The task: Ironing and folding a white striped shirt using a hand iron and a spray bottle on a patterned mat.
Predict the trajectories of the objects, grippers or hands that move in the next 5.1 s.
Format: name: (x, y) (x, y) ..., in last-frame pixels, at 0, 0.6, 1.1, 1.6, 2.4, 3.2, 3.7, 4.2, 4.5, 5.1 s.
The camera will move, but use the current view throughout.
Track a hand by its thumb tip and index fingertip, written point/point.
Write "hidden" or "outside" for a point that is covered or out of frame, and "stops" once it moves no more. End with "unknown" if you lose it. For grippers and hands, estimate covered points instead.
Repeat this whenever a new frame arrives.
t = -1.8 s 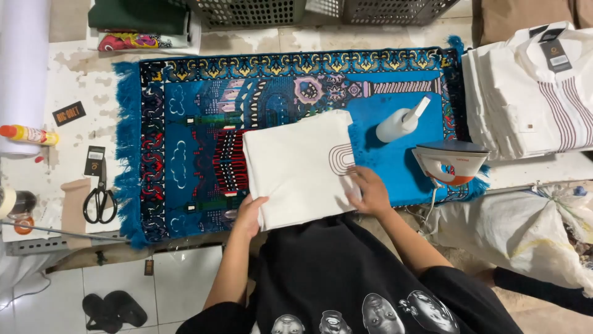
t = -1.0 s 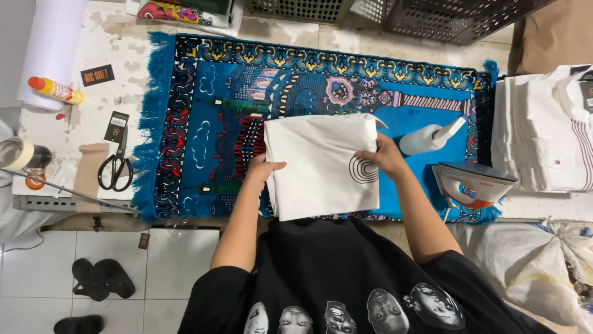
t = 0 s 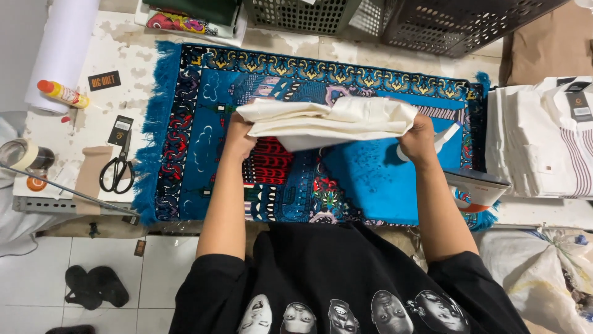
white striped shirt: (326, 122) (314, 146) stops
white spray bottle: (435, 142) (435, 142) (435, 142) (435, 142) (435, 142) (417, 151) (384, 226) (350, 228) (357, 203) (380, 190)
left hand: (275, 120)/(270, 104) (260, 187)/(254, 174) (279, 181)/(275, 169) (283, 179)/(274, 177) (268, 176)/(256, 173) (274, 185)/(268, 165) (265, 177)/(262, 162) (220, 174)/(242, 162) (214, 179)/(242, 167) (218, 173)/(244, 167)
right hand: (380, 124)/(384, 114) (361, 213)/(372, 194) (352, 220)/(347, 210) (353, 218)/(348, 212) (463, 200)/(496, 211) (416, 140)/(422, 127) (371, 223)/(370, 213) (339, 232)/(340, 218) (343, 201)/(349, 184) (373, 179)/(375, 174)

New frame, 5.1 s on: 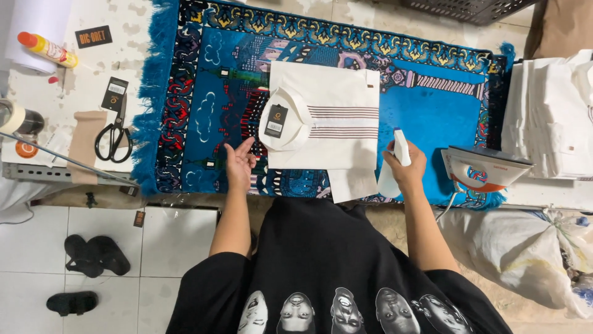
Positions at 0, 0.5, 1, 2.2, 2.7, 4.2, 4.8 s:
white spray bottle: (395, 165) (374, 176) (395, 171) (439, 98) stops
white and orange iron: (484, 169) (484, 169) (484, 169) (484, 169) (484, 169) (376, 160) (356, 154)
left hand: (222, 144)/(249, 138) (235, 138)/(252, 138) (266, 93)/(263, 89) (280, 59)/(279, 62) (275, 53)/(268, 57) (295, 142)/(288, 137) (293, 138)/(285, 139)
right hand: (386, 154)/(390, 149) (359, 172)/(366, 161) (378, 166)/(389, 156) (357, 69)/(364, 53) (354, 63)/(360, 67) (380, 156)/(382, 149) (356, 156)/(363, 146)

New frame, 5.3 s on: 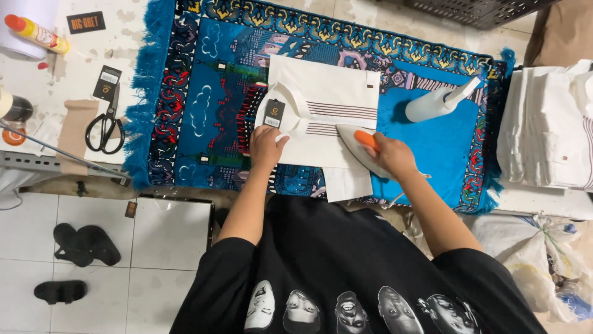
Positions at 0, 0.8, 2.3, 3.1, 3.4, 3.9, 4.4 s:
white and orange iron: (368, 149) (374, 149) (319, 161) (346, 168) (312, 158) (340, 143) (327, 165)
left hand: (287, 138)/(279, 137) (285, 138)/(279, 135) (252, 164)/(256, 167) (269, 160)/(264, 161) (267, 164)/(262, 161) stops
right hand: (367, 151)/(377, 144) (369, 146)/(381, 141) (323, 169)/(330, 157) (348, 174)/(356, 163) (311, 161)/(320, 149) (333, 137)/(348, 131) (324, 171)/(333, 161)

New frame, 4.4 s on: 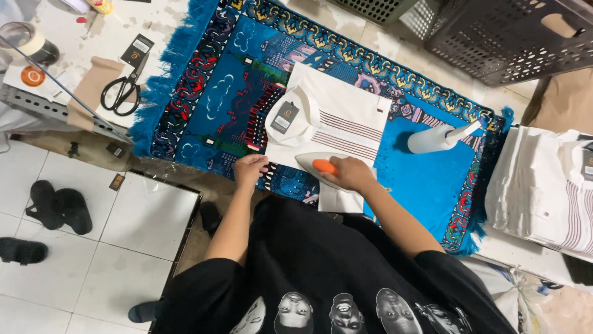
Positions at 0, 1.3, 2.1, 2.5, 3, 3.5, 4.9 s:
white and orange iron: (328, 170) (305, 165) (343, 164) (353, 178) (359, 179) (338, 169) (468, 224)
left hand: (268, 160)/(264, 157) (255, 182)/(253, 181) (261, 224)/(249, 235) (258, 226)/(247, 237) (264, 216)/(263, 217) (325, 206)/(320, 206) (318, 194)/(327, 188)
right hand: (323, 176)/(333, 169) (300, 169)/(310, 159) (336, 163)/(349, 158) (351, 183)/(360, 176) (357, 185)/(365, 177) (332, 172)/(343, 167) (433, 238)/(460, 255)

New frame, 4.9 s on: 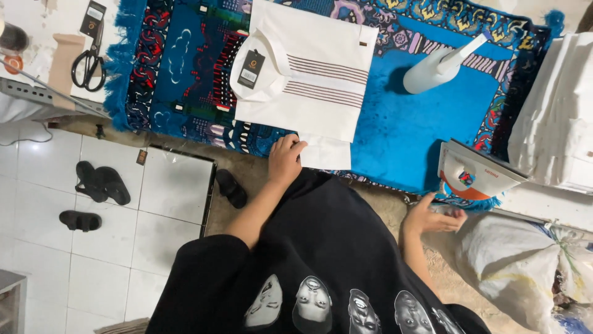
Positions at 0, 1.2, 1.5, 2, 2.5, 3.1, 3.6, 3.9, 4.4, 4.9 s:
white spray bottle: (438, 69) (438, 69) (438, 69) (438, 69) (438, 69) (438, 69) (408, 114) (368, 192) (344, 187) (371, 165)
left hand: (296, 153)/(305, 146) (300, 137)/(296, 139) (296, 139)/(289, 138) (304, 144)/(302, 126) (310, 133)/(311, 110) (318, 146)/(323, 119) (320, 136)/(325, 110) (324, 135)/(326, 108) (288, 118)/(278, 92) (308, 137)/(305, 106)
right hand: (434, 193)/(465, 211) (324, 172)/(326, 150) (332, 168)/(330, 162) (345, 114)/(347, 112) (319, 145)/(327, 119) (417, 73)/(492, 76) (401, 92)/(427, 71) (351, 175)/(356, 166) (333, 179)/(339, 172) (368, 144)/(379, 131)

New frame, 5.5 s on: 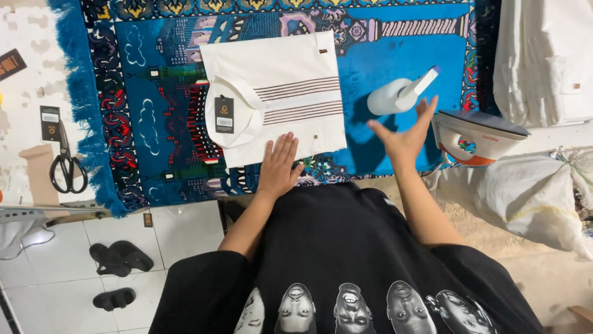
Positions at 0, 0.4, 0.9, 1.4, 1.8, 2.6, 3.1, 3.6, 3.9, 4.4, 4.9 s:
white and orange iron: (477, 139) (478, 138) (401, 197) (335, 157) (338, 154) (332, 144) (338, 161) (338, 137) (349, 145) (341, 171) (295, 154)
left hand: (306, 165)/(299, 138) (306, 165)/(298, 142) (312, 162)/(305, 138) (311, 154)/(306, 129) (309, 153)/(307, 128) (308, 153)/(306, 128) (309, 153)/(304, 128) (308, 153)/(305, 128) (309, 154)/(305, 128) (276, 156)/(272, 131) (261, 158)/(261, 134)
right hand: (370, 122)/(439, 99) (445, 146)/(489, 149) (410, 203)/(411, 200) (336, 168)/(348, 152) (337, 165)/(351, 157) (331, 149)/(346, 151) (338, 169)/(353, 169) (336, 140)/(351, 146) (347, 146)/(362, 154) (342, 181)/(353, 177) (288, 161)/(302, 163)

